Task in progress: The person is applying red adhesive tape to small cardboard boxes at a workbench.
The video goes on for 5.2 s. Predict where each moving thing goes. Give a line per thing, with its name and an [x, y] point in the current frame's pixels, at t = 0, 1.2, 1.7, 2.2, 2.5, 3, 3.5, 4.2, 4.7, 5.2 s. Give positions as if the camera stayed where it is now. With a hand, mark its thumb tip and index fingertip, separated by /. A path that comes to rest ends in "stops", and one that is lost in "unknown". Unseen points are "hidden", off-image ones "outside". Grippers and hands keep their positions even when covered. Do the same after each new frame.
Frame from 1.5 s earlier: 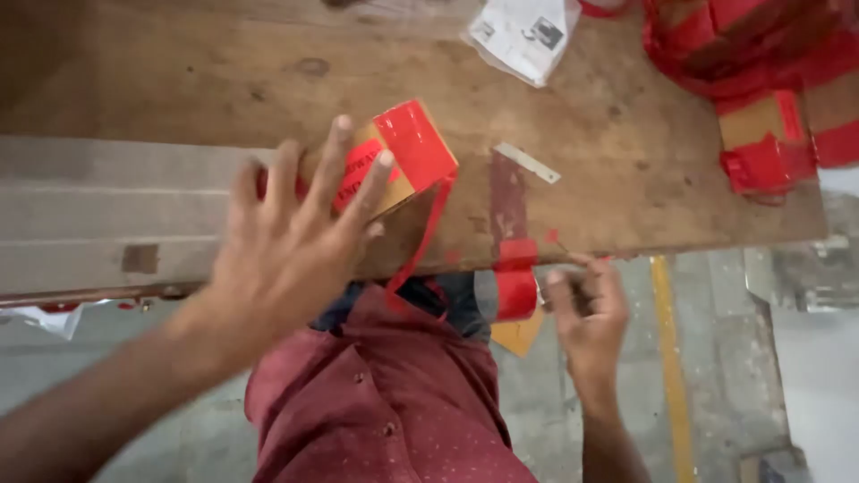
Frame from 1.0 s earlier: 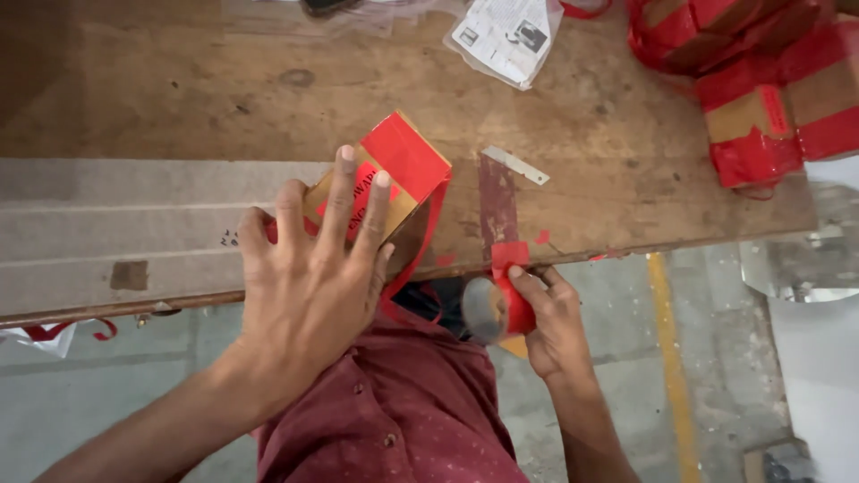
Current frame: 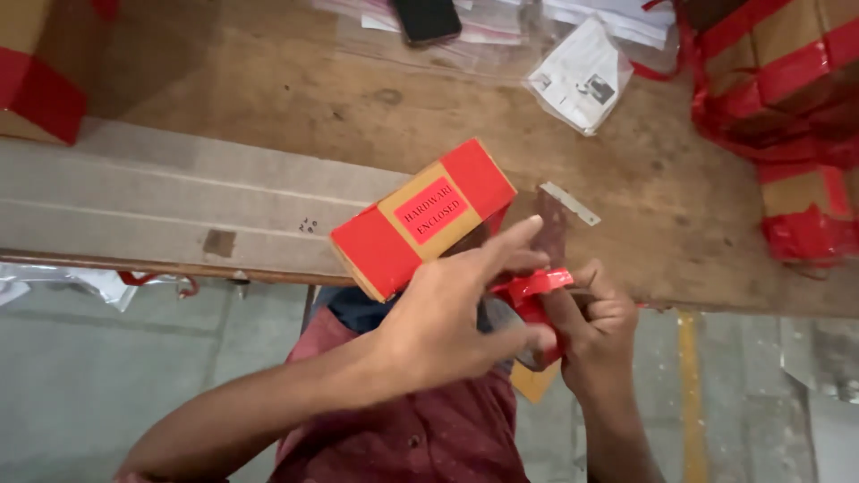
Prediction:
small cardboard box with red tape: [424, 219] [424, 219] [424, 219] [424, 219] [429, 224] [425, 227] [434, 218] [382, 162] [383, 153] [391, 163]
roll of red tape: [526, 322] [536, 303] [532, 307] [546, 267] [546, 249] [526, 253] [526, 241] [467, 112] [467, 211] [489, 213]
left hand: [541, 342]/[530, 215] [514, 281]/[509, 196] [513, 282]/[505, 191] [518, 197]/[515, 189] [509, 184]/[506, 178] [483, 207]/[503, 163] [436, 257]/[463, 131] [442, 189]/[409, 106] [439, 175]/[455, 73] [435, 189]/[492, 152]
right hand: [551, 283]/[554, 291] [507, 333]/[566, 255] [504, 338]/[565, 260] [522, 287]/[559, 253] [527, 267]/[542, 237] [508, 263]/[527, 239] [508, 252]/[524, 222] [455, 78]/[458, 30] [483, 179]/[503, 136] [540, 227]/[595, 162]

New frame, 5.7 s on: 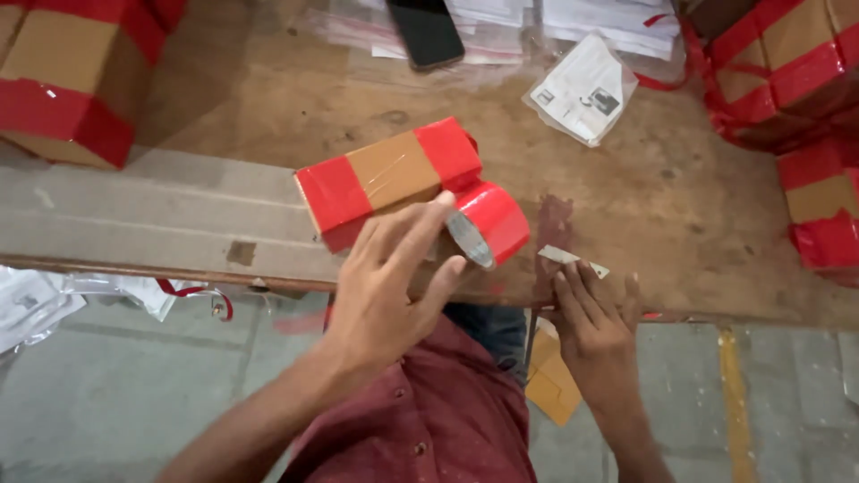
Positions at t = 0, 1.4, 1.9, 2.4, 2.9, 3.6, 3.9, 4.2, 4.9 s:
small cardboard box with red tape: [389, 178] [389, 178] [378, 164] [386, 159] stops
roll of red tape: [487, 224] [492, 224] [476, 227] [471, 243] [467, 246] [469, 247] [469, 247] [469, 247] [468, 270]
metal cutter blade: [573, 262] [548, 261] [507, 325] [473, 188] [408, 196] [395, 189] [383, 191] [407, 193] [455, 214]
left hand: [456, 264]/[445, 195] [475, 236]/[468, 194] [450, 206]/[457, 186] [452, 214]/[458, 202] [450, 214]/[456, 201] [449, 214]/[456, 200] [449, 216]/[457, 199] [449, 216]/[455, 200] [450, 244]/[462, 228]
right hand: [540, 322]/[559, 273] [527, 327]/[555, 248] [520, 322]/[511, 308] [520, 198]/[516, 166] [481, 193]/[465, 174] [481, 191]/[461, 170] [477, 190]/[454, 169] [490, 196]/[466, 177] [500, 166]/[514, 112]

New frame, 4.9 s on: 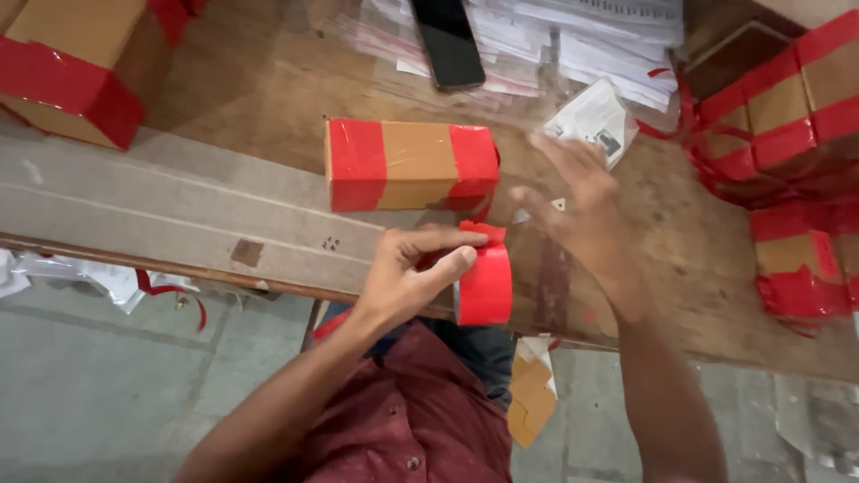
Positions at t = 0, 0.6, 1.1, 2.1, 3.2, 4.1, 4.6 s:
small cardboard box with red tape: [411, 165] [417, 162] [432, 176] [440, 168] [444, 169] [400, 139] [422, 142]
roll of red tape: [482, 282] [427, 332] [423, 289] [412, 265] [416, 269] [359, 184] [402, 230]
left hand: [468, 255]/[479, 242] [430, 325]/[432, 300] [412, 242]/[391, 169] [385, 156]/[345, 86] [381, 242]/[406, 142] [381, 202]/[330, 82] [381, 207]/[380, 110]
right hand: [518, 188]/[537, 139] [479, 229]/[475, 175] [414, 340]/[465, 256] [415, 238]/[451, 226] [424, 239]/[452, 228] [374, 99]/[370, 97] [423, 180]/[419, 191]

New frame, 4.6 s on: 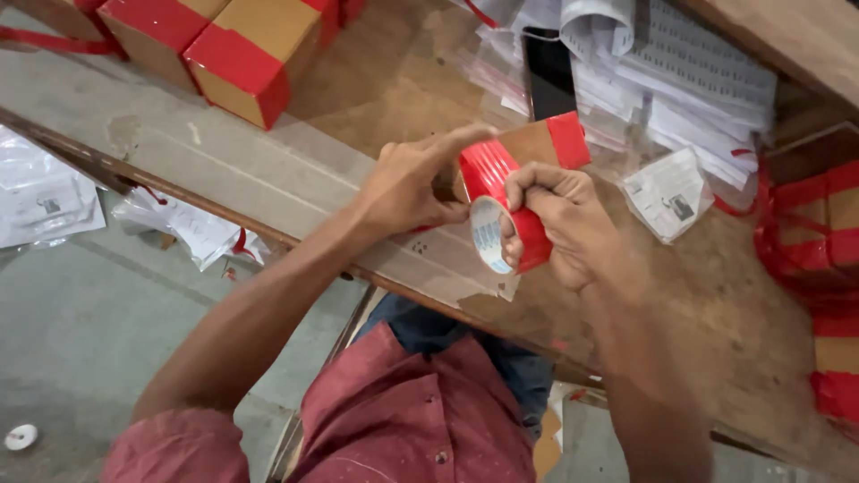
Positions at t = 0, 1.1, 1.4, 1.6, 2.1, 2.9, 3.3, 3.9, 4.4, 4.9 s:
small cardboard box with red tape: [517, 161] [513, 164] [510, 159] [507, 151] [499, 159] stops
roll of red tape: [510, 233] [522, 234] [522, 234] [522, 234] [497, 234] [484, 245] [482, 243] [482, 243] [484, 246] [484, 261]
metal cutter blade: hidden [608, 260] [598, 256] [552, 265] [514, 363] [530, 185] [504, 176] [486, 175] [490, 179] [526, 177]
left hand: [465, 212]/[491, 124] [457, 223]/[502, 207] [467, 232]/[498, 189] [442, 210]/[485, 182] [489, 241]/[464, 167] [486, 218]/[483, 203] [490, 221]/[485, 201] [488, 221]/[484, 199] [488, 224]/[483, 200] [491, 240]/[487, 216]
right hand: [517, 195]/[515, 204] [593, 312]/[609, 263] [597, 283]/[622, 243] [545, 300]/[578, 245] [540, 355]/[536, 332] [549, 175]/[556, 147] [537, 156]/[547, 158] [513, 153]/[520, 146] [523, 162]/[518, 151] [555, 165]/[565, 158]

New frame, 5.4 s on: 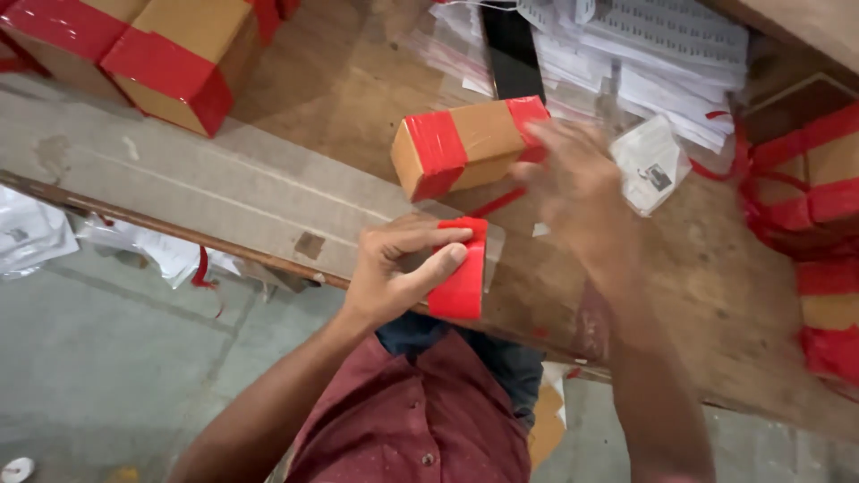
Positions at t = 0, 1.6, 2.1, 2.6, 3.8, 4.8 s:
small cardboard box with red tape: [470, 145] [372, 46] [201, 42] [37, 37] hidden hidden
roll of red tape: [456, 275] [474, 290] [479, 299] [486, 309] [483, 305] [569, 417]
left hand: [458, 253]/[463, 234] [472, 280]/[479, 258] [475, 276]/[476, 256] [481, 284]/[482, 262] [482, 292]/[490, 268] [589, 403]/[598, 384]
right hand: [512, 170]/[531, 122] [419, 109]/[407, 17] unknown

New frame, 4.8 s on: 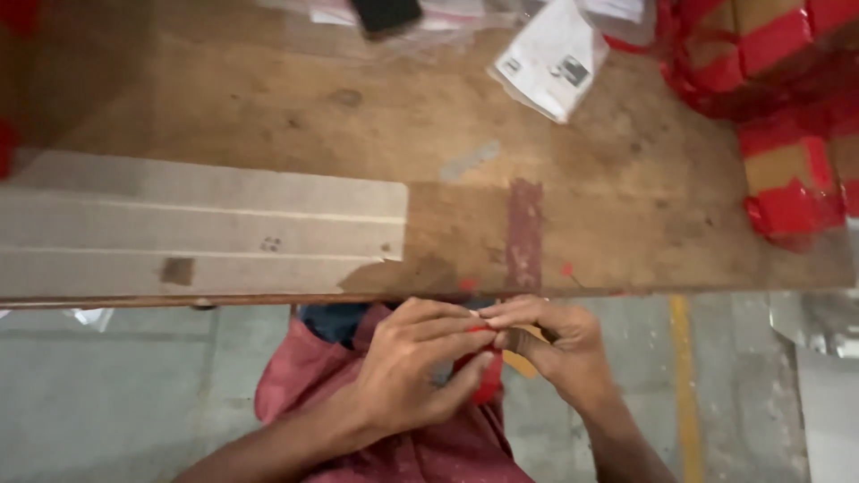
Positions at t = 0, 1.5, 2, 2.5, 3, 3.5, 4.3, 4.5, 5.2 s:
roll of red tape: [478, 373] [507, 345] [504, 346] [510, 348] [509, 348] [504, 341] [517, 345] stops
small cardboard box with red tape: [789, 174] [789, 174] [789, 174] [789, 174] [789, 174] [797, 198] [544, 234] [456, 240] [376, 172]
left hand: [482, 360]/[487, 338] [523, 368]/[509, 295] [522, 370]/[505, 292] [519, 373]/[505, 283] [522, 367]/[511, 280] [517, 359]/[512, 273] [480, 322]/[495, 281] [423, 303]/[417, 242] [279, 185]/[273, 154]
right hand: [495, 337]/[490, 321] [518, 278]/[527, 274] [520, 282]/[524, 275] [526, 272]/[527, 265] [608, 265]/[660, 233] [780, 225]/[847, 235] [575, 312]/[651, 227] [518, 310]/[565, 203] [472, 143]/[449, 180]

